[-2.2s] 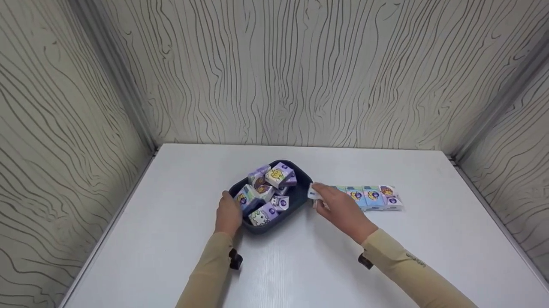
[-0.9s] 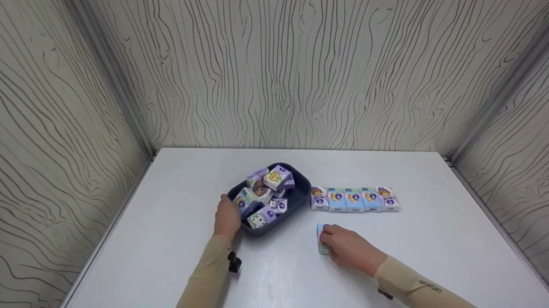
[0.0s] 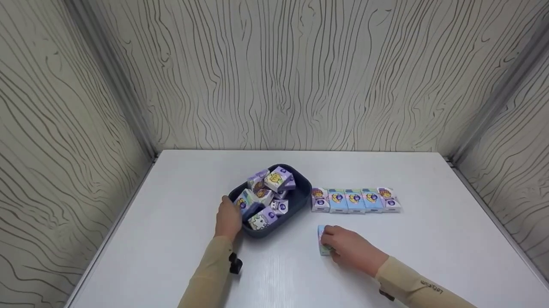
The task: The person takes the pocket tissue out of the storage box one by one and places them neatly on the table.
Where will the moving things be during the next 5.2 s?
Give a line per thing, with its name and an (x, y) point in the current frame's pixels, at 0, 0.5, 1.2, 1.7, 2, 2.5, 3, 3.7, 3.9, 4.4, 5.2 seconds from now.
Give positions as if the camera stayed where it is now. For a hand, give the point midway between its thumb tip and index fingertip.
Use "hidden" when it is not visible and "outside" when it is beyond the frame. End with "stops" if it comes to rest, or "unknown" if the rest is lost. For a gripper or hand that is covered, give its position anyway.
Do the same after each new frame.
blue tissue pack with white cartoon character: (327, 240) (324, 234) (321, 223) stops
blue tissue pack with yellow cartoon character: (246, 203) (246, 203) (246, 203) (246, 203) (246, 203) (246, 203) (246, 203) (246, 209) (247, 209) (252, 208) (312, 201)
right hand: (333, 257) (331, 250) (325, 237) (325, 235) (324, 236) (293, 219) (262, 209) (257, 213) (258, 214) (263, 215) (322, 210)

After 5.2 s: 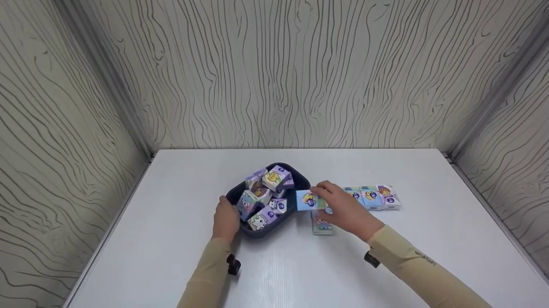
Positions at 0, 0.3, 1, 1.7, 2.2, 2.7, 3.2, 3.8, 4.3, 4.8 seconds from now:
blue tissue pack with yellow cartoon character: (311, 200) (339, 208) (348, 232) (342, 223) stops
purple tissue pack with yellow cartoon character: (276, 177) (276, 177) (276, 177) (276, 177) (276, 177) (276, 177) (275, 177) (275, 178) (278, 178) (300, 182)
right hand: (321, 209) (346, 216) (352, 245) (351, 235) (348, 235) (322, 201) (287, 188) (282, 191) (285, 189) (309, 194)

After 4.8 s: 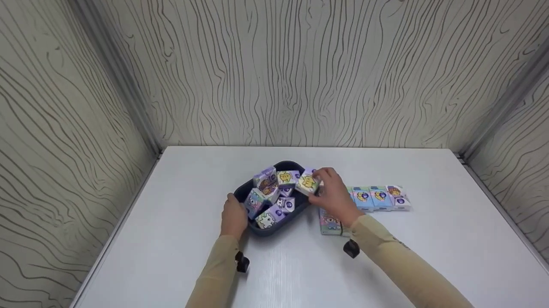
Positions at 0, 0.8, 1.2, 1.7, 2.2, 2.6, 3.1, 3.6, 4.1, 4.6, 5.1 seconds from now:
purple tissue pack with yellow cartoon character: (309, 181) (376, 219) (371, 225) stops
right hand: (318, 193) (384, 230) (380, 236) (369, 235) (368, 233) (367, 228) (329, 208) (277, 217) (270, 227) (270, 224) (272, 214)

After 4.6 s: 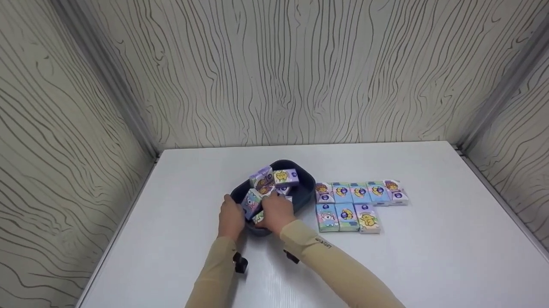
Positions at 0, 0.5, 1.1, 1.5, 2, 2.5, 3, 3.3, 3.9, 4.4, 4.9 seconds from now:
purple tissue pack with white cartoon character: (262, 217) (265, 214) (271, 204) (291, 198) (366, 207) (389, 224) (389, 221) (387, 218) stops
right hand: (268, 223) (269, 214) (275, 210) (293, 204) (364, 213) (392, 231) (388, 232) (387, 229) (385, 228) (354, 205) (300, 192)

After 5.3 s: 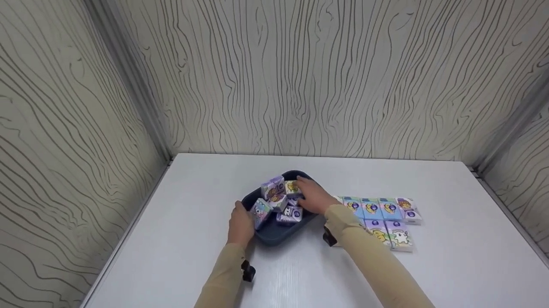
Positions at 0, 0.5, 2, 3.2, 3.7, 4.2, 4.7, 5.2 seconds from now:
purple tissue pack with yellow cartoon character: (295, 188) (292, 193) (410, 221) (419, 235) stops
right hand: (302, 198) (301, 201) (418, 232) (421, 249) (416, 241) (338, 213) (279, 214) (268, 219)

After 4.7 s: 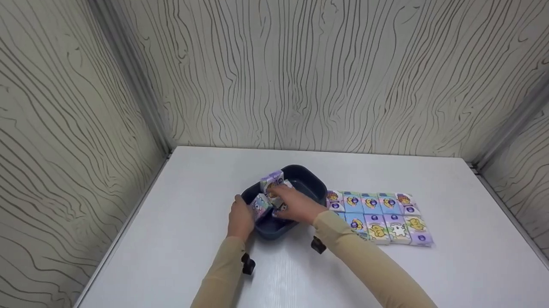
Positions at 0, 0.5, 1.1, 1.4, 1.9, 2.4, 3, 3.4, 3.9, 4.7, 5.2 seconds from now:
blue tissue pack with white cartoon character: (261, 206) (260, 209) (266, 208) (284, 205) (334, 227) (355, 267) (345, 262) (341, 255) (340, 254) (338, 261) (338, 261)
right hand: (279, 208) (269, 213) (277, 214) (295, 210) (342, 236) (358, 281) (354, 279) (353, 272) (350, 270) (309, 220) (289, 215)

